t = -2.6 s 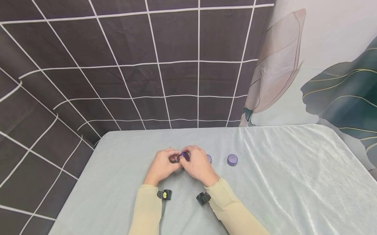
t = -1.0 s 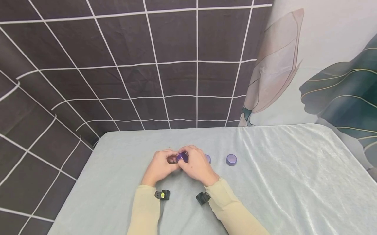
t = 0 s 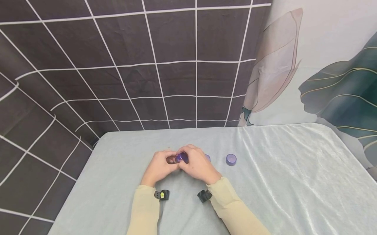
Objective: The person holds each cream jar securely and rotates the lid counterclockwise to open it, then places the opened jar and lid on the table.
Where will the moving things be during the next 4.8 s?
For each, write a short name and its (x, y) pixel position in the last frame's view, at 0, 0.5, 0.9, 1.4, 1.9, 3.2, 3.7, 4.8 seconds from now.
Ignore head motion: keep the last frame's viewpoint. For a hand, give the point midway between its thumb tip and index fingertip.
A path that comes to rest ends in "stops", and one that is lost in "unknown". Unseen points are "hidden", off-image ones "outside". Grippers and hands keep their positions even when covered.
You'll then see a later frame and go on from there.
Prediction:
purple cream jar base: (178, 159) (177, 158) (177, 158) (177, 157) (176, 157) (172, 155) (169, 155) (168, 157)
left hand: (183, 161) (183, 161) (183, 161) (182, 160) (181, 159) (175, 156) (172, 156) (172, 158)

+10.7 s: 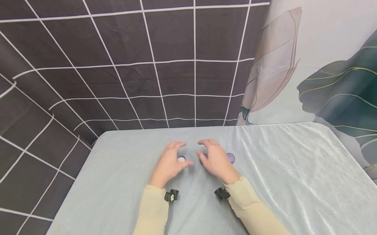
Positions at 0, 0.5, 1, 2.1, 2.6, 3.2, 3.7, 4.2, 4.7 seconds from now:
left hand: (191, 153) (198, 155) (204, 158) (206, 159) (206, 160) (205, 160) (204, 157) stops

